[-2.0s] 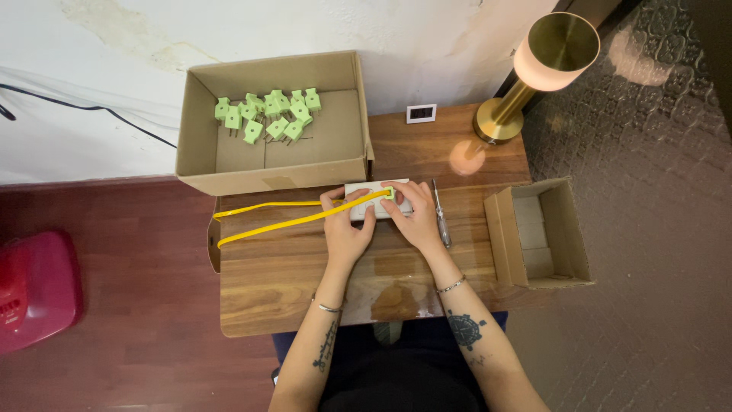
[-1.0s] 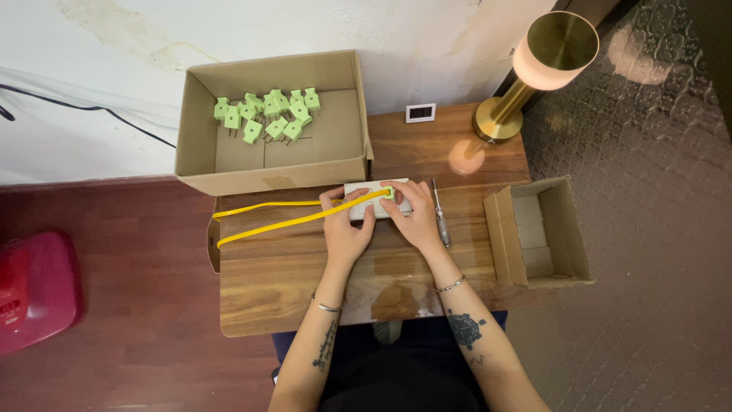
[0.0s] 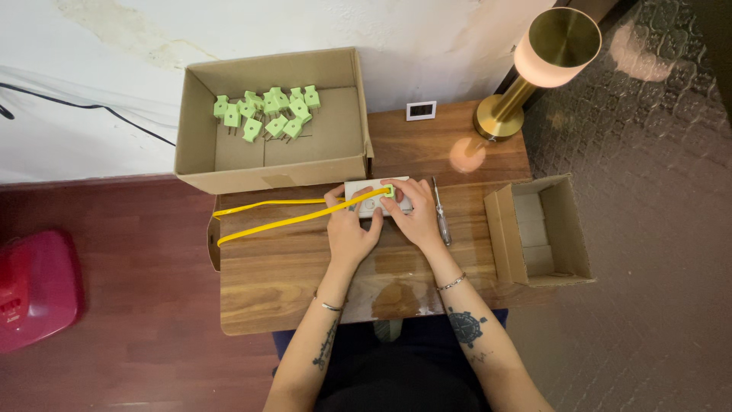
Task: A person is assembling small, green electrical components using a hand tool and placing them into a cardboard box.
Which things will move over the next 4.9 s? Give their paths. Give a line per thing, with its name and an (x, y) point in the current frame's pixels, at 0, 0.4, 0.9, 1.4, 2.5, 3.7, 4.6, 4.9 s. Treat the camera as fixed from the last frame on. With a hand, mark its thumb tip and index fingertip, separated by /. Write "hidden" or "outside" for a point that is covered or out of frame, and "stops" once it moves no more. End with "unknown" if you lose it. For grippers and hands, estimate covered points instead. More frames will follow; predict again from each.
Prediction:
left hand: (382, 210)/(372, 188) (383, 209)/(372, 190) (386, 209)/(375, 188) (377, 205)/(365, 180) (371, 199)/(352, 180) (375, 199)/(358, 180) (388, 211)/(372, 180) (389, 212)/(371, 181)

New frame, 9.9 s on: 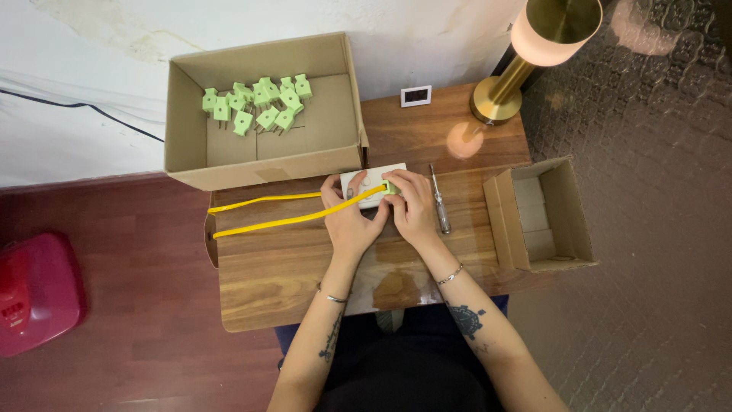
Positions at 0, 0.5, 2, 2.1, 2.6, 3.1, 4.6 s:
green plug with yellow cable: (389, 187) (392, 198) (408, 224) stops
clear-handled screwdriver: (439, 200) (439, 200) (439, 200) (440, 198) (441, 199) (440, 211) (423, 209)
left hand: (386, 205)/(365, 173) (375, 213)/(358, 202) (412, 235)/(406, 220) stops
right hand: (386, 193)/(385, 177) (386, 204)/(384, 186) (436, 214)/(447, 210) (438, 212)/(449, 207) (445, 212)/(452, 211) (431, 215)/(438, 207) (412, 212)/(421, 201)

